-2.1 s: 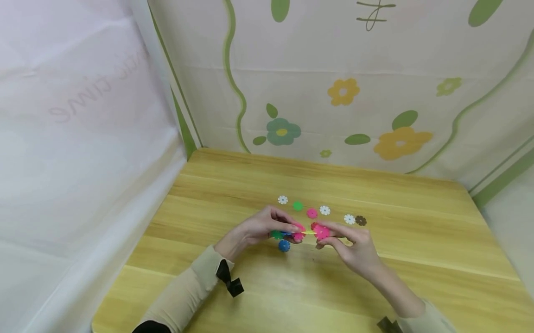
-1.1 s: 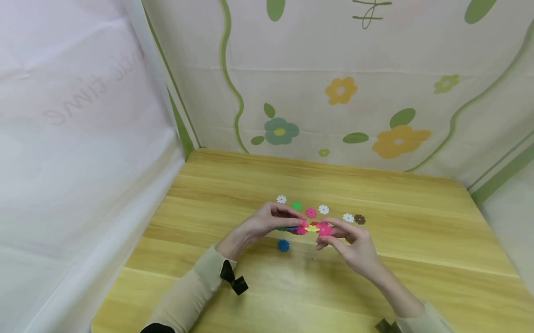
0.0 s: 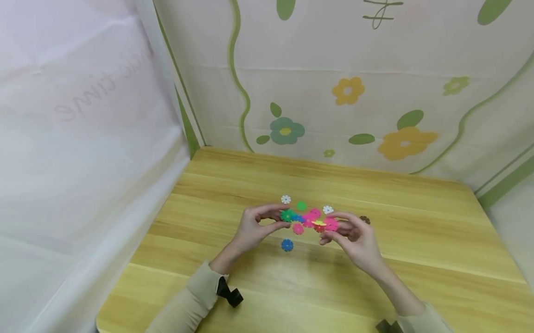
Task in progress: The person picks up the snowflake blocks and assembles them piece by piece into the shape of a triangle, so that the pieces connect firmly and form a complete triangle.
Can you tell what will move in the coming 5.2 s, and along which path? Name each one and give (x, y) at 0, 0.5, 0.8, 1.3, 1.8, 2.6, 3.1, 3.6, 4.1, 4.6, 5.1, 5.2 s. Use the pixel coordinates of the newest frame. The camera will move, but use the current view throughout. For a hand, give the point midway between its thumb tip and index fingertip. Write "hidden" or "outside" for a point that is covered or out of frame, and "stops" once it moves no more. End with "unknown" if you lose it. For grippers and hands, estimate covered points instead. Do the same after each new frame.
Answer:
multicolored snowflake block chain: (308, 220) (297, 210) (295, 209) (296, 208) (296, 208) (298, 210) (302, 216) (306, 222) (307, 224) (306, 225) (301, 221) (301, 221)
blue snowflake block: (287, 245) (287, 245) (287, 245) (292, 248) (300, 246) (309, 234) (314, 213) (304, 211) (300, 212) (297, 211) (290, 205) (289, 205)
left hand: (289, 219) (277, 211) (276, 209) (277, 207) (277, 207) (279, 209) (285, 214) (289, 219) (291, 220) (290, 219) (286, 215) (286, 215)
right hand: (328, 228) (299, 243) (286, 247) (291, 251) (297, 252) (308, 237) (313, 216) (303, 214) (298, 217) (294, 213) (288, 206) (286, 207)

